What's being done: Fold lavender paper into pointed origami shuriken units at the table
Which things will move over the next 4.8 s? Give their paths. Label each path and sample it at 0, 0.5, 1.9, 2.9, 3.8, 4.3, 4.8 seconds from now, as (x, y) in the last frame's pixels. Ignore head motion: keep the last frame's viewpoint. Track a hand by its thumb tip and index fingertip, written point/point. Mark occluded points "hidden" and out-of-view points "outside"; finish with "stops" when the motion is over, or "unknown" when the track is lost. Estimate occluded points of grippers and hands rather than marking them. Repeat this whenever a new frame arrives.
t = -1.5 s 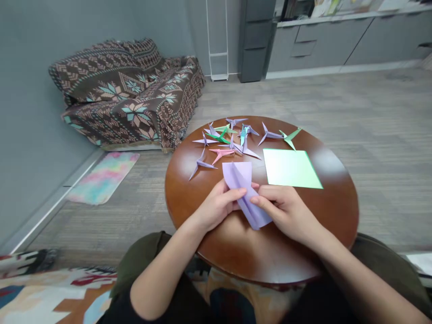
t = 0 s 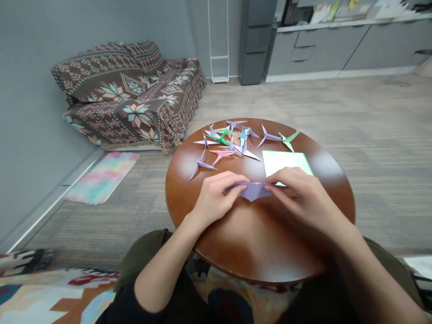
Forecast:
lavender paper sheet: (253, 190) (256, 194) (254, 193) (258, 190) (259, 197) (252, 204) (259, 221)
left hand: (245, 186)/(250, 184) (254, 187)/(256, 190) (253, 186)/(258, 188) (250, 188)/(259, 185) (253, 190)/(260, 186) (253, 192)/(254, 191) (255, 191)/(258, 192)
right hand: (270, 186)/(267, 190) (266, 190)/(263, 194) (264, 189)/(261, 193) (269, 187)/(270, 191) (260, 190)/(257, 190) (262, 193)/(259, 197) (262, 191)/(260, 195)

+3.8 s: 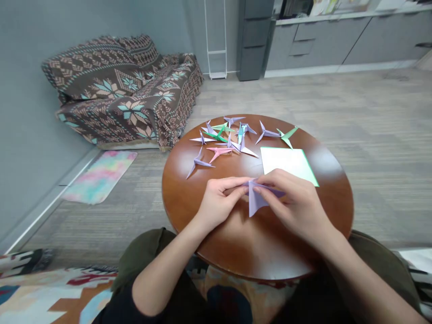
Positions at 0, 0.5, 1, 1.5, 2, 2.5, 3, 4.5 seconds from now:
lavender paper sheet: (256, 195) (249, 202) (256, 220) (254, 191) (253, 185) (256, 186) (257, 183) (254, 194)
left hand: (250, 188)/(257, 184) (250, 190)/(252, 189) (252, 189)/(255, 190) (254, 193)/(256, 174) (254, 191)/(251, 170) (255, 194)/(249, 173) (251, 188)/(241, 173) (248, 189)/(254, 192)
right hand: (257, 188)/(254, 189) (260, 191)/(256, 196) (259, 189)/(257, 193) (255, 187)/(254, 179) (256, 186)/(255, 179) (257, 187)/(257, 185) (261, 179)/(261, 161) (260, 188)/(258, 197)

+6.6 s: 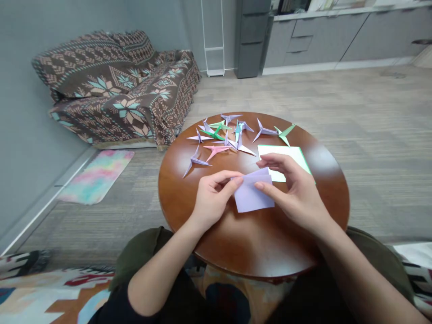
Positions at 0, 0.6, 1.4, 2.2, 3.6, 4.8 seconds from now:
lavender paper sheet: (254, 191) (254, 192) (254, 202) (273, 185) (271, 181) (252, 179)
left hand: (244, 179)/(246, 181) (241, 177)/(240, 181) (250, 190)/(252, 193) (250, 187)/(247, 191) (248, 185)/(245, 187) (237, 178)/(232, 175)
right hand: (254, 183)/(260, 163) (259, 179)/(263, 186) (255, 186)/(257, 193) (276, 172)/(280, 175) (276, 168)/(279, 170) (266, 172)/(269, 174)

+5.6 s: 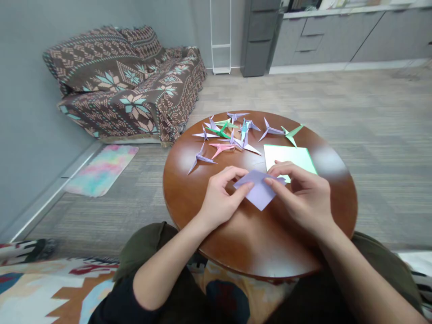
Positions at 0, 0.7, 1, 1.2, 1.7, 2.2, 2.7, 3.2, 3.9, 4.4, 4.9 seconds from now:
lavender paper sheet: (260, 189) (265, 195) (260, 193) (264, 197) (270, 201) (269, 198) (270, 199) (267, 199) (270, 199) (272, 202) (272, 205)
left hand: (254, 184)/(253, 180) (265, 192)/(258, 200) (263, 188)/(261, 193) (259, 189)/(262, 191) (264, 199)/(265, 193) (264, 195)/(262, 191) (265, 195)/(260, 188) (263, 194)/(257, 189) (266, 198)/(259, 195) (265, 196)/(266, 196) (266, 196)/(266, 196)
right hand: (267, 179)/(270, 183) (269, 183)/(272, 176) (279, 185)/(278, 192) (279, 187)/(275, 192) (270, 190)/(269, 192) (271, 185)/(271, 189) (269, 185)/(273, 192) (275, 175)/(278, 180) (276, 185)/(273, 189) (272, 189)/(268, 193) (273, 189)/(272, 195)

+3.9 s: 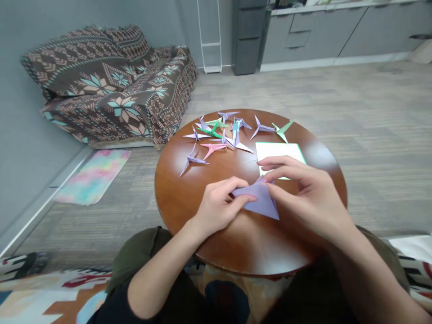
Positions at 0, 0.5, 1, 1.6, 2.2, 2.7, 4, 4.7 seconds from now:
left hand: (256, 197)/(249, 195) (255, 196)/(256, 196) (255, 196)/(256, 196) (253, 194)/(252, 196) (250, 189)/(252, 195) (254, 190)/(253, 197) (252, 187)/(250, 191) (253, 185)/(253, 189)
right hand: (265, 185)/(261, 188) (261, 189)/(257, 192) (262, 188)/(261, 195) (255, 191)/(260, 199) (253, 189)/(252, 198) (252, 189)/(253, 200) (255, 190)/(252, 197) (251, 189)/(247, 195)

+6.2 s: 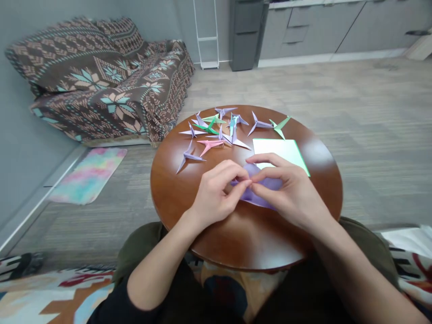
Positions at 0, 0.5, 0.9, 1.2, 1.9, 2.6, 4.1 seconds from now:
lavender paper sheet: (255, 187) (249, 187) (247, 188) (248, 194) stops
left hand: (250, 181)/(249, 187) (245, 185)/(247, 188) (246, 186)/(249, 193) (248, 187)/(250, 192) (246, 182)/(248, 188) (240, 189)/(244, 193) (241, 177)/(245, 179)
right hand: (251, 183)/(248, 188) (247, 188)/(246, 195) (248, 189)/(245, 195) (248, 186)/(243, 192) (250, 189)/(245, 195) (251, 186)/(249, 194) (254, 181)/(249, 177)

